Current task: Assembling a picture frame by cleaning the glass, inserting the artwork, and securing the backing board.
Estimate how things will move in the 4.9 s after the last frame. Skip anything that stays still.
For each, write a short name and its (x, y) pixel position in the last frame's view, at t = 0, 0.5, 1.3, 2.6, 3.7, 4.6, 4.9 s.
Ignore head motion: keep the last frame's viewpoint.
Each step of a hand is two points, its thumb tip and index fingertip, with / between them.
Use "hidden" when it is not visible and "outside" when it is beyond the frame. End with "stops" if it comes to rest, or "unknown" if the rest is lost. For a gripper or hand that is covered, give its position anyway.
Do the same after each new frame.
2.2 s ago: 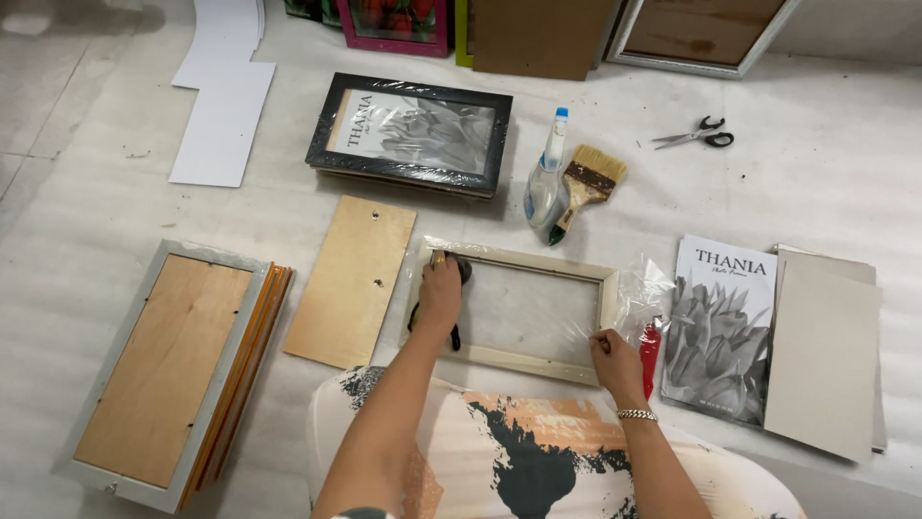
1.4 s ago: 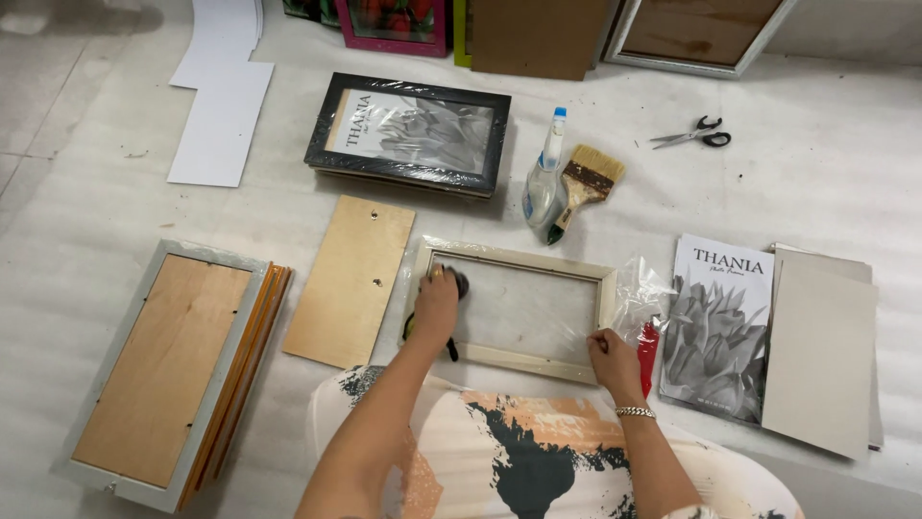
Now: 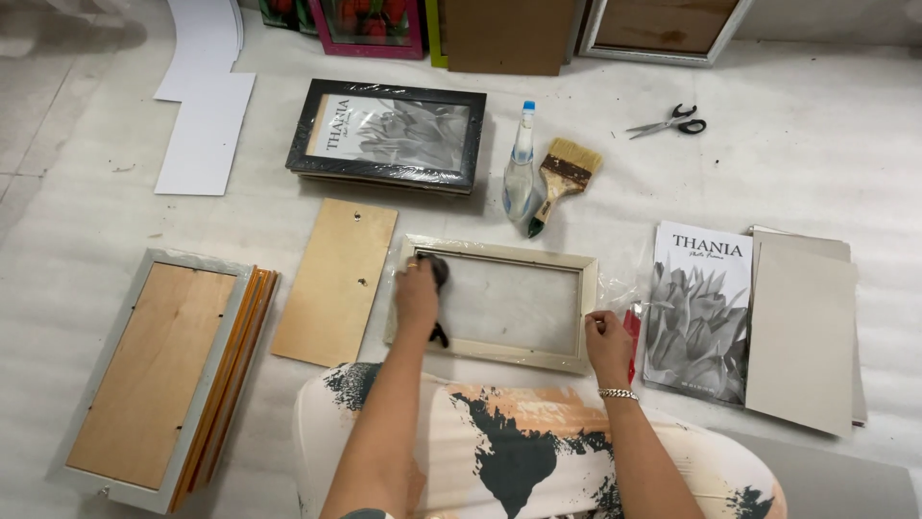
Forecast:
black and yellow cleaning cloth: (426, 288) (525, 308) (425, 310) (458, 322) (417, 326) (450, 329) (401, 333)
left hand: (429, 285)/(427, 264) (539, 289)/(543, 282) (429, 297)/(430, 288) (471, 308)/(476, 306) (433, 305)/(438, 306) (462, 314)/(468, 315) (409, 317)/(417, 316)

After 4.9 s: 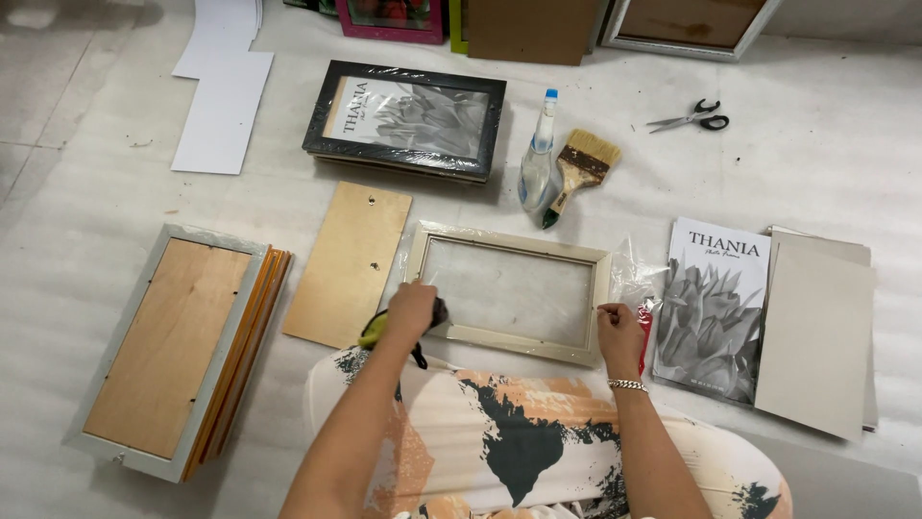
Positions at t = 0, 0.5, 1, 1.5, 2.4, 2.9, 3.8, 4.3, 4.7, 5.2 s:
black and yellow cleaning cloth: (412, 319) (558, 340) (444, 305) (545, 317) (500, 288) (523, 288) (517, 283) (555, 291) (443, 271) (542, 294)
left hand: (421, 303)/(428, 303) (567, 329)/(573, 322) (450, 296)/(457, 282) (559, 305)/(566, 290) (514, 274)/(521, 258) (540, 274)/(542, 264) (521, 258)/(523, 262) (575, 277)/(577, 274) (443, 259)/(447, 253) (556, 274)/(557, 277)

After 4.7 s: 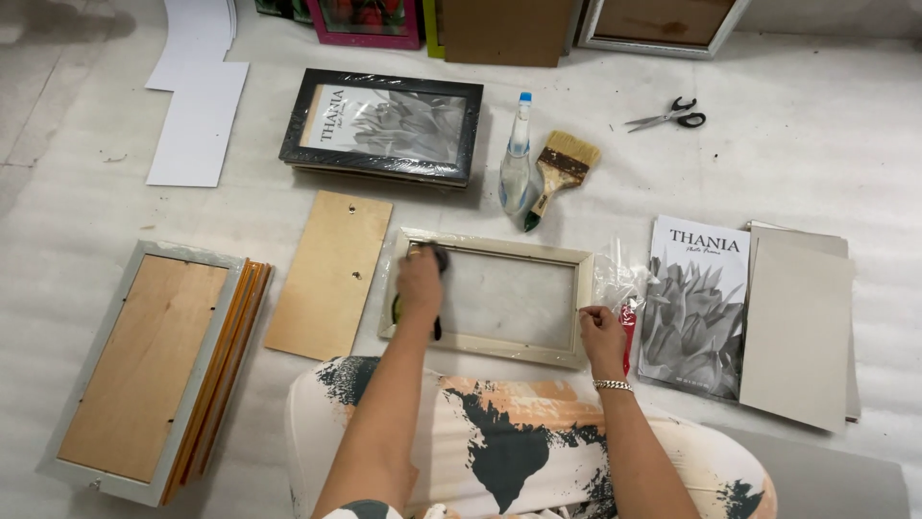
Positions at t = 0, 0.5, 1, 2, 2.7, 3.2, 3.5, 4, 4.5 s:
black and yellow cleaning cloth: (425, 278) (525, 299) (453, 295) (504, 311) (519, 321) (462, 314) (399, 316) (537, 334) (417, 315)
left hand: (424, 266)/(428, 260) (538, 278)/(539, 281) (460, 280)/(463, 274) (514, 306)/(514, 307) (536, 310)/(538, 308) (477, 305)/(484, 304) (406, 311)/(419, 301) (559, 331)/(564, 331) (419, 313)/(436, 305)

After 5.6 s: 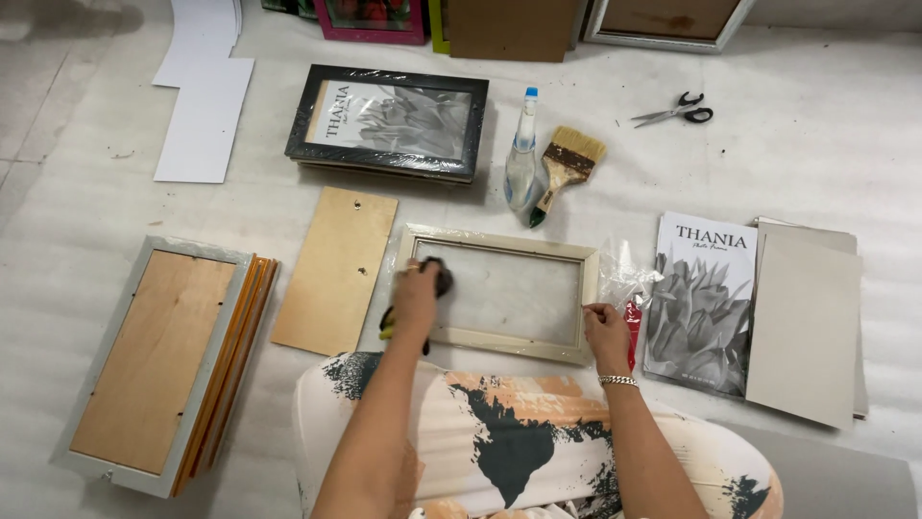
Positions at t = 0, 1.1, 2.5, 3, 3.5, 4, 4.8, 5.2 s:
black and yellow cleaning cloth: (421, 293) (428, 278) (536, 317) (543, 326) (523, 280) (496, 305) (465, 290) (445, 327)
left hand: (430, 287)/(435, 274) (432, 259)/(430, 250) (547, 315)/(559, 301) (549, 325)/(568, 317) (538, 272)/(548, 268) (497, 306)/(517, 293) (477, 282)/(489, 270) (450, 325)/(467, 309)

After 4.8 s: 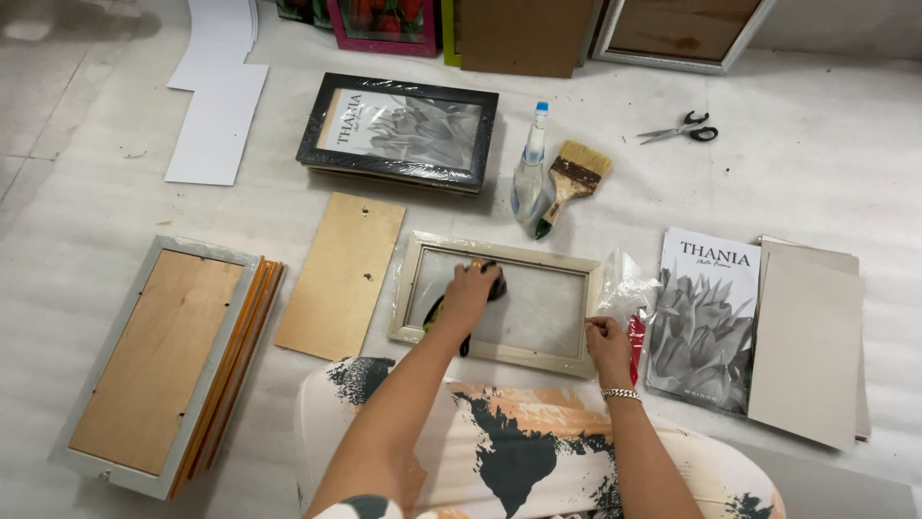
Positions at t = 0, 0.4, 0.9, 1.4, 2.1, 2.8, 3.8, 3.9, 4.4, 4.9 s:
black and yellow cleaning cloth: (471, 296) (449, 332) (450, 280) (427, 311) (417, 322) (425, 335) (427, 302) (432, 289) (429, 332) (450, 308)
left hand: (483, 289)/(495, 277) (455, 330)/(471, 315) (458, 274)/(471, 258) (433, 306)/(449, 290) (426, 312)/(437, 299) (434, 333)/(441, 320) (433, 293)/(442, 275) (435, 279)/(443, 261) (432, 325)/(443, 311) (457, 299)/(468, 287)

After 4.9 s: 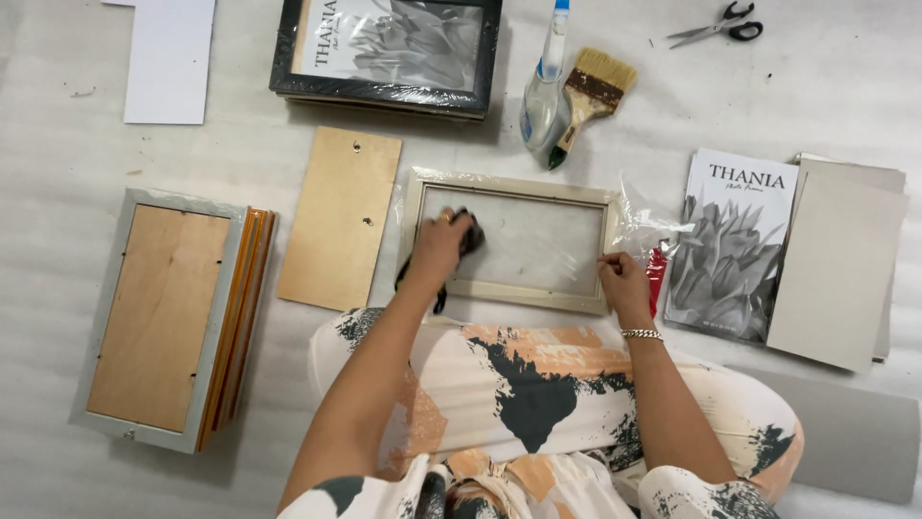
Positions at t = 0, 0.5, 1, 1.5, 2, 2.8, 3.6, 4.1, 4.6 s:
black and yellow cleaning cloth: (449, 247) (487, 222) (515, 246) (536, 280) (559, 253) (539, 279) (491, 272) (473, 258) (448, 215)
left hand: (456, 237)/(468, 223) (498, 216)/(513, 194) (524, 238)/(546, 219) (548, 275)/(566, 265) (577, 242)/(595, 236) (548, 277)/(570, 269) (502, 267)/(519, 260) (479, 257)/(498, 243) (458, 201)/(470, 191)

